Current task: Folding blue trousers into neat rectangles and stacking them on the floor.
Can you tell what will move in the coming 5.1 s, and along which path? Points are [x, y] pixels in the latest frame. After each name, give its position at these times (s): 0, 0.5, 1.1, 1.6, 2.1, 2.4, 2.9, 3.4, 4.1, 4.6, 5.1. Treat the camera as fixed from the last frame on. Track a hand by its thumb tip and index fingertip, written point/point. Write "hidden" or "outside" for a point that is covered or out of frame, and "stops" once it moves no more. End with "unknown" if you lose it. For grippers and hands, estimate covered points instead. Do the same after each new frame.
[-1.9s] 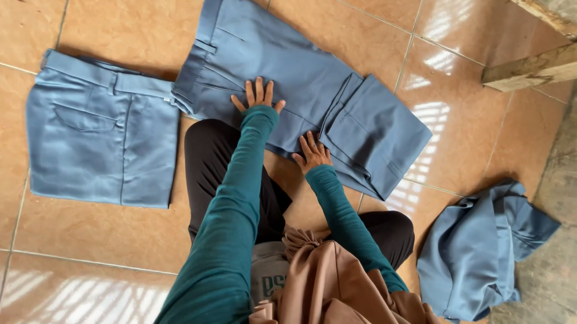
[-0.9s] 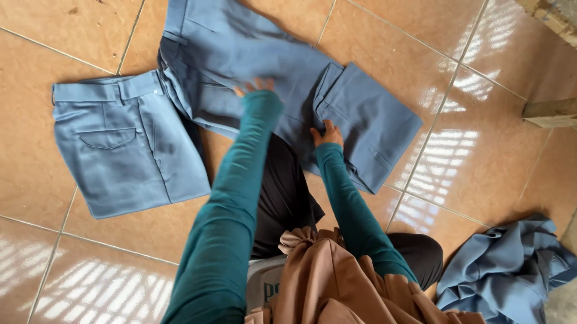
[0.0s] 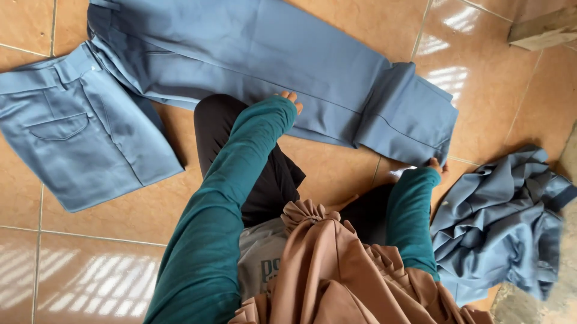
blue trousers: [275, 67] [286, 64] [280, 72] [262, 57] [226, 79] [235, 89] [229, 77] [238, 71] [236, 76] [238, 81] [248, 77]
left hand: [291, 125]/[293, 112] [289, 115]/[290, 110] [310, 138]/[307, 149] [251, 63]/[260, 73] [163, 93]/[169, 97] [187, 84]/[185, 87] [283, 72]/[284, 63] [270, 56]/[271, 54] [275, 88]/[279, 69] [259, 103]/[253, 77] [286, 100]/[279, 74]
right hand: [444, 158]/[454, 163] [452, 163]/[469, 164] [444, 163]/[465, 171] [422, 160]/[437, 157] [352, 181]/[355, 173] [373, 175]/[375, 167] [372, 152]/[379, 140] [385, 152]/[391, 147] [358, 165]/[372, 166] [375, 169]/[390, 165] [367, 157]/[391, 142]

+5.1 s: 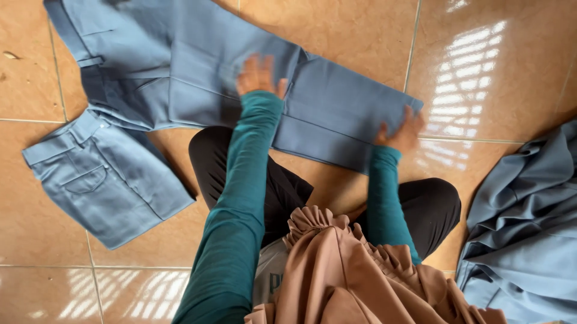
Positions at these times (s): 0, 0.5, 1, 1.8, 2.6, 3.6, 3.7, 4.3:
blue trousers: [221, 72] [216, 83] stops
left hand: [284, 84]/[271, 59] [296, 84]/[293, 58] [312, 78]/[317, 56] [277, 110]/[256, 102] [309, 82]/[293, 61] [336, 127]/[340, 108] [309, 112]/[306, 94] [292, 96]/[279, 78]
right hand: [384, 127]/[407, 106] [401, 115]/[418, 102] [407, 120]/[426, 105] [405, 114]/[424, 102] [403, 114]/[422, 99] [354, 131]/[365, 113] [370, 132]/[384, 116] [385, 130]/[401, 116]

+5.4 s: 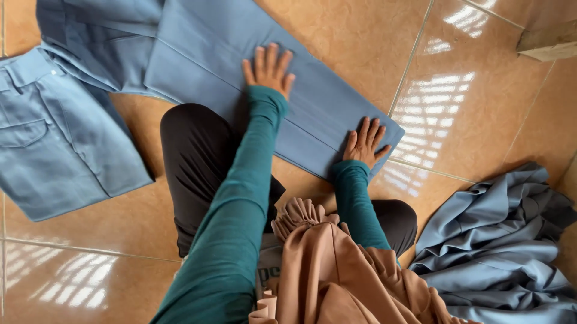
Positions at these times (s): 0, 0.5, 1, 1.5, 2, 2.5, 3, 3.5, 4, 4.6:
blue trousers: [225, 63] [238, 67] [234, 96] [292, 136] [276, 106] [247, 82] [258, 69] stops
left hand: [294, 77]/[291, 54] [318, 117]/[315, 94] [323, 124]/[319, 101] [395, 162]/[394, 140] [380, 142]/[379, 128] [294, 122]/[281, 107] [285, 114]/[279, 94] [321, 122]/[320, 101] [308, 112]/[307, 90] [308, 113]/[309, 91]
right hand: [352, 131]/[367, 117] [371, 157]/[396, 158] [399, 167]/[396, 164] [497, 222]/[487, 206] [424, 164]/[440, 148] [354, 152]/[364, 143] [360, 162]/[366, 153] [343, 141]/[355, 126] [341, 132]/[359, 120] [367, 116]/[389, 108]

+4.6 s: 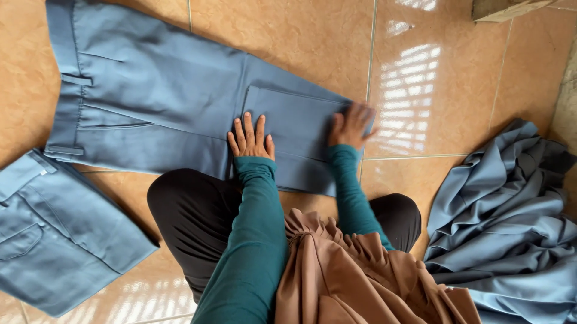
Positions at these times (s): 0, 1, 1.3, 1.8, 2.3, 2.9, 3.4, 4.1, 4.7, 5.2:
blue trousers: [203, 103] [206, 107] [208, 109] [211, 110] [206, 108] [217, 115] [217, 115] [217, 115] [251, 105] [318, 126]
left hand: [270, 135]/[263, 115] [276, 139]/[269, 119] [276, 139]/[270, 120] [276, 140]/[270, 120] [275, 139]/[269, 119] [273, 140]/[269, 121] [280, 139]/[274, 120] [283, 139]/[280, 120] [286, 167]/[274, 140] [327, 192]/[330, 155]
right hand: [333, 116]/[353, 102] [358, 120]/[366, 107] [360, 126]/[366, 113] [366, 124]/[371, 114] [376, 127]/[383, 115] [269, 141]/[277, 118] [320, 133]/[335, 118] [343, 167]/[355, 155] [346, 168]/[367, 153] [425, 195]/[438, 173]

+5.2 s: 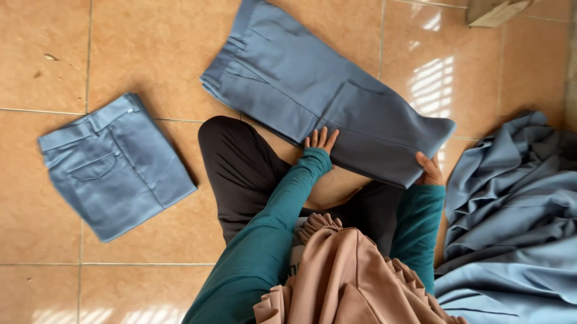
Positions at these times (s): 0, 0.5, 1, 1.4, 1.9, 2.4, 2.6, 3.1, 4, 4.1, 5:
blue trousers: [325, 99] [320, 99] [321, 100] [323, 105] [313, 104] [316, 111] stops
left hand: [330, 167]/[334, 130] [336, 171]/[334, 164] [329, 140]/[325, 142] [285, 120]/[275, 113] [258, 117]/[247, 107] [305, 130]/[308, 113] [298, 127]/[299, 108] [298, 117]/[302, 99] [298, 119]/[297, 104] [297, 120]/[297, 103] [300, 118]/[300, 100]
right hand: [419, 155]/[431, 138] [356, 97]/[365, 74] [340, 154]/[341, 133] [342, 155]/[352, 134] [322, 157]/[329, 135] [313, 140]/[318, 124] [332, 138]/[340, 124] [328, 100]/[334, 84] [293, 95]/[300, 78] [300, 120]/[308, 103] [354, 119]/[368, 110]

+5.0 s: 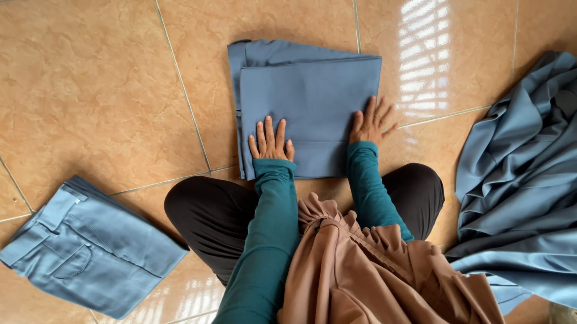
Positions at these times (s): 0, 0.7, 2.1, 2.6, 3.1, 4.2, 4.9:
blue trousers: [305, 112] [305, 112] [286, 126] [278, 138] [282, 130] [302, 138] [302, 138]
left hand: [290, 140]/[284, 120] [289, 142]/[283, 122] [265, 157]/[248, 150] [311, 170]/[290, 143] [234, 180]/[219, 176] [300, 171]/[303, 155] [299, 140]/[298, 119]
right hand: [354, 113]/[368, 97] [331, 159]/[344, 141] [326, 187]/[328, 159] [312, 177]/[318, 159] [316, 180]/[322, 165] [323, 165]/[334, 145] [322, 167]/[334, 146]

